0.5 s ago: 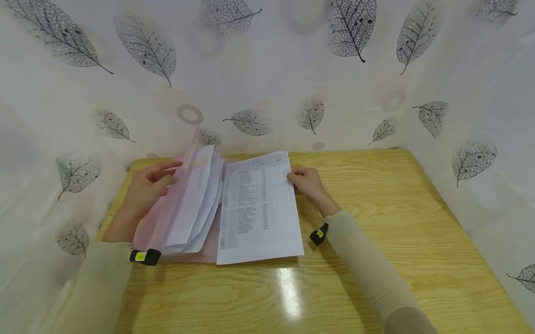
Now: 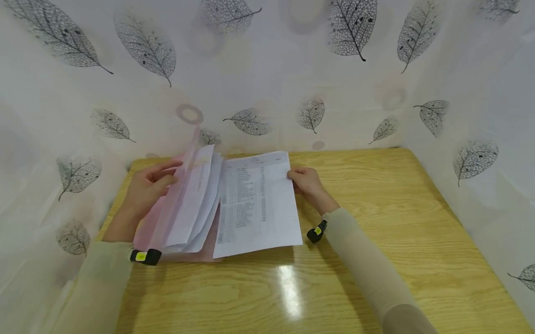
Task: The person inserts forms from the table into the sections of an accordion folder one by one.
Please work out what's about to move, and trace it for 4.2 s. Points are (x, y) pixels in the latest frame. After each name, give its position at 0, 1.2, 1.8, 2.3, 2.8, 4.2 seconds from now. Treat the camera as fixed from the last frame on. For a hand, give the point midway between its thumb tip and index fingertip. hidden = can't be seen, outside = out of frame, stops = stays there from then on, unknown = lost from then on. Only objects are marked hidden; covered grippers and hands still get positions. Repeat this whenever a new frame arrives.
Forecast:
white printed form: (257, 204) (249, 206) (247, 205) (244, 204) (238, 208) (228, 210)
right hand: (286, 175) (280, 180) (278, 179) (275, 178) (259, 182) (238, 192)

